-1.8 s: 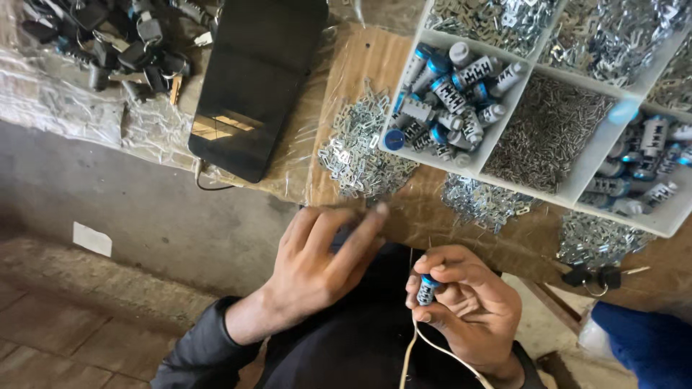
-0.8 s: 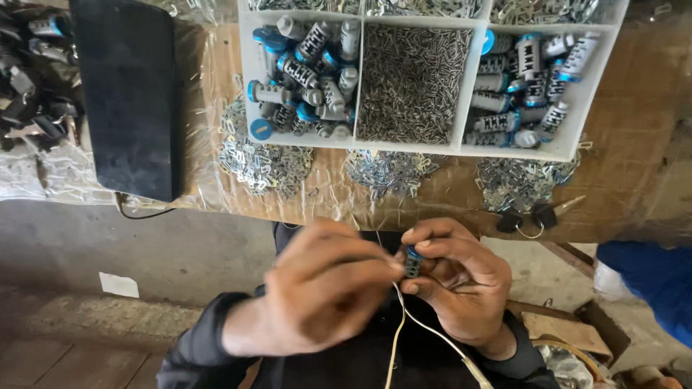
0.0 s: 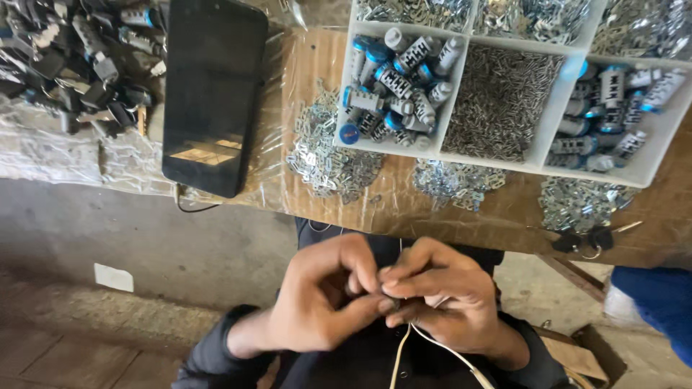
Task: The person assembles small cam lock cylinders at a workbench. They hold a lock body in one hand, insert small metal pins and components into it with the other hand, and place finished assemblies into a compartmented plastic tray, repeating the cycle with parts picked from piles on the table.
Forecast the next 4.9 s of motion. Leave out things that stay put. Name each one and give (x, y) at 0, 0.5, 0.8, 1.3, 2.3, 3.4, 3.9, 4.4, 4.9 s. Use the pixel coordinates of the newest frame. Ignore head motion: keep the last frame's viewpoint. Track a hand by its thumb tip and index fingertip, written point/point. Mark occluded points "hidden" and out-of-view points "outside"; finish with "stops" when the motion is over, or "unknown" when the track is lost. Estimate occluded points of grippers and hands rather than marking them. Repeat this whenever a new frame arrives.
grey lock cylinder with blue cap: (390, 299) (441, 291) (462, 290) (448, 274) (453, 279) (512, 305) (503, 312) (469, 284) (420, 268)
left hand: (377, 289)/(387, 281) (379, 290)/(398, 281) (417, 333)/(437, 329) (434, 287)/(450, 277) (398, 267)/(404, 265) (484, 257)/(512, 219) (456, 251)/(477, 219) (465, 294)/(485, 285) (409, 293)/(424, 281)
right hand: (399, 305)/(398, 279) (439, 306)/(451, 277) (455, 308)/(469, 273) (448, 296)/(458, 260) (449, 297)/(464, 263) (501, 323)/(524, 293) (490, 330)/(514, 299) (464, 303)/(479, 268) (419, 286)/(426, 258)

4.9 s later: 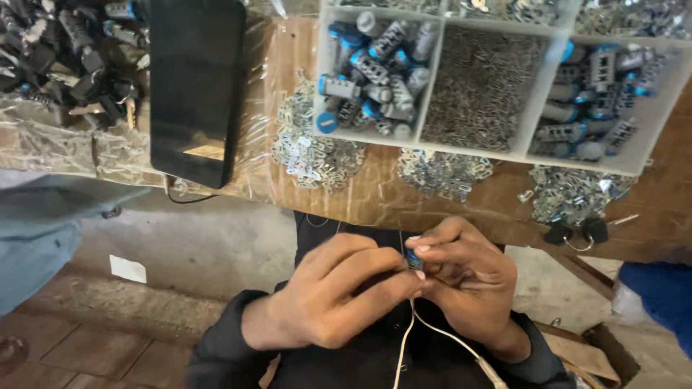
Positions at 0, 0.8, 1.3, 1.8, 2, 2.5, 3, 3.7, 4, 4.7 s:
grey lock cylinder with blue cap: (414, 261) (440, 272) (443, 260) (440, 261) (441, 264) (514, 304) (503, 313) (446, 269) (443, 286) outside
pair of black-headed keys on a ring: (577, 233) (577, 233) (577, 233) (577, 233) (577, 233) (577, 233) (577, 233) (577, 233) (577, 233) (600, 227)
left hand: (398, 286)/(410, 274) (365, 232)/(361, 192) (400, 285)/(413, 279) (421, 276)/(431, 273) (406, 284)/(440, 278) (477, 245)/(508, 205) (430, 264)/(462, 241) (441, 283)/(459, 273) (434, 296)/(458, 282) (530, 239)/(584, 220)
right hand: (413, 280)/(420, 252) (434, 292)/(446, 259) (442, 280)/(453, 241) (437, 282)/(447, 246) (433, 283)/(443, 251) (505, 325)/(527, 291) (488, 331)/(515, 300) (439, 292)/(451, 255) (444, 306)/(452, 269) (688, 313)/outside

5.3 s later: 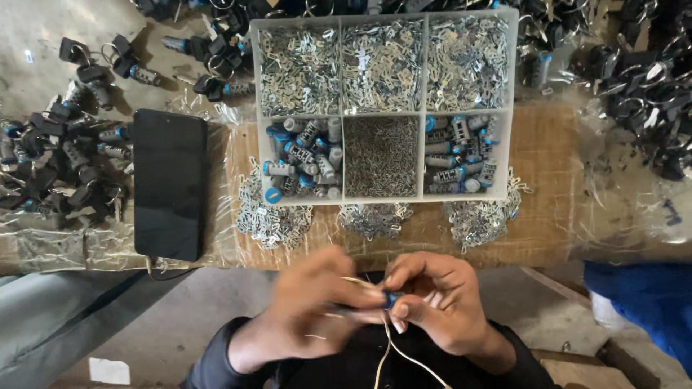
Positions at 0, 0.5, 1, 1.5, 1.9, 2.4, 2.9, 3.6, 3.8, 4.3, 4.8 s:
grey lock cylinder with blue cap: hidden hidden (444, 119) (419, 142) (409, 159) (409, 172) (402, 171) (425, 138) (421, 142) (412, 163) (427, 134)
left hand: (365, 312)/(361, 297) (360, 171)/(365, 138) (385, 158)/(383, 141) (390, 165)/(385, 149) (387, 168)/(373, 162) (389, 174)/(367, 171) (393, 176)/(367, 171) (398, 168)/(392, 136) (390, 165)/(383, 135) (390, 170)/(358, 168) (389, 160)/(395, 144)
right hand: (402, 302)/(397, 285) (453, 154)/(466, 129) (459, 126)/(458, 82) (423, 155)/(428, 125) (410, 175)/(416, 143) (406, 183)/(417, 157) (402, 181)/(406, 158) (417, 161)/(429, 123) (419, 163)/(431, 125) (410, 178)/(421, 146) (423, 157)/(433, 112)

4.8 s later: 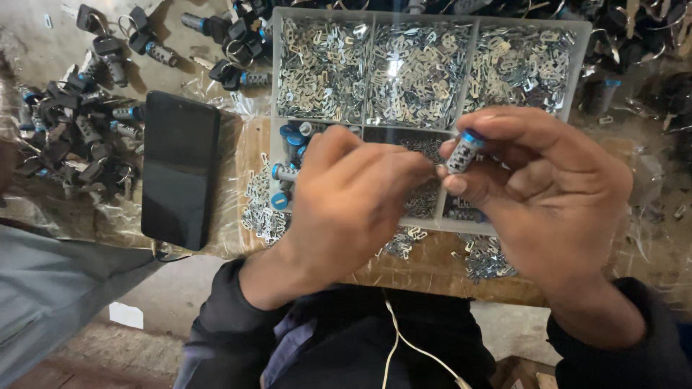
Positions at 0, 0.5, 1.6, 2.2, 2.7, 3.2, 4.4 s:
grey lock cylinder with blue cap: (464, 152) (443, 186) (448, 175) (455, 163) (445, 156) (438, 193) (477, 328)
left hand: (417, 175)/(426, 160) (419, 192)/(401, 181) (419, 179)/(406, 167) (413, 183)/(408, 162) (415, 179)/(405, 168) (415, 202)/(395, 183) (617, 166)/(665, 139)
right hand: (455, 176)/(475, 129) (439, 201)/(449, 172) (443, 189)/(461, 157) (449, 187)/(465, 149) (440, 177)/(456, 143) (430, 204)/(439, 181) (462, 341)/(491, 326)

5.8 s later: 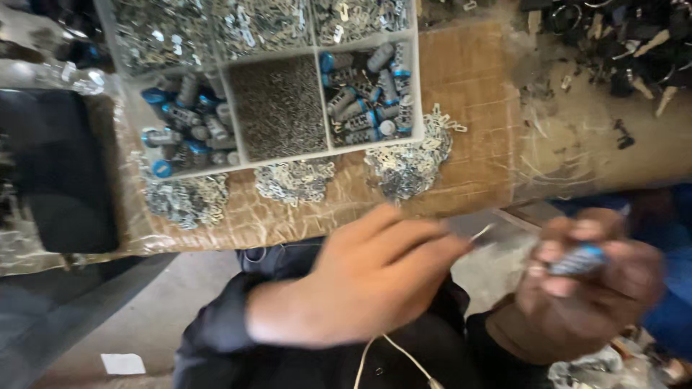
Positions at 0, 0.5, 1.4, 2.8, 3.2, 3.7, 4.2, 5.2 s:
grey lock cylinder with blue cap: (577, 260) (488, 205) (401, 277) (389, 270) (423, 264) (424, 270) (391, 272) (355, 288)
pair of black-headed keys on a ring: (463, 241) (435, 197) stops
left hand: (439, 264)/(464, 237) (326, 257)/(346, 229) (337, 282)/(347, 258) (311, 267)/(318, 243) (330, 246)/(329, 214) (341, 232)/(353, 213) (340, 246)/(345, 227) (344, 288)/(343, 254)
right hand: (542, 285)/(615, 255) (470, 233)/(507, 192) (396, 300)/(407, 261) (387, 293)/(393, 254) (418, 288)/(433, 253) (414, 293)/(432, 261) (387, 292)/(395, 252) (361, 308)/(359, 277)

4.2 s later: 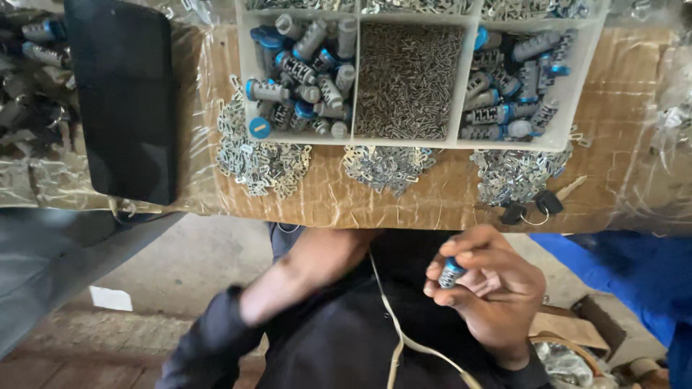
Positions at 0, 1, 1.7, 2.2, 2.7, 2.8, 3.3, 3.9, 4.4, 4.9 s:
grey lock cylinder with blue cap: (450, 273) (402, 281) (477, 286) (433, 273) (426, 282) (468, 276) (480, 297) (426, 260) (381, 249) (383, 251)
left hand: (375, 231)/(384, 213) (403, 283)/(408, 247) (426, 236)/(435, 197) (394, 268)/(407, 264) (404, 284)/(421, 236) (420, 248)/(442, 213) (429, 234)/(442, 183) (407, 279)/(420, 273) (349, 281)/(353, 261) (347, 288)/(361, 265)
right hand: (439, 293)/(460, 255) (404, 302)/(410, 271) (465, 312)/(489, 273) (430, 298)/(445, 261) (425, 309)/(436, 270) (458, 295)/(476, 256) (472, 322)/(492, 279) (425, 285)/(433, 246) (381, 278)/(384, 240) (384, 275)/(384, 239)

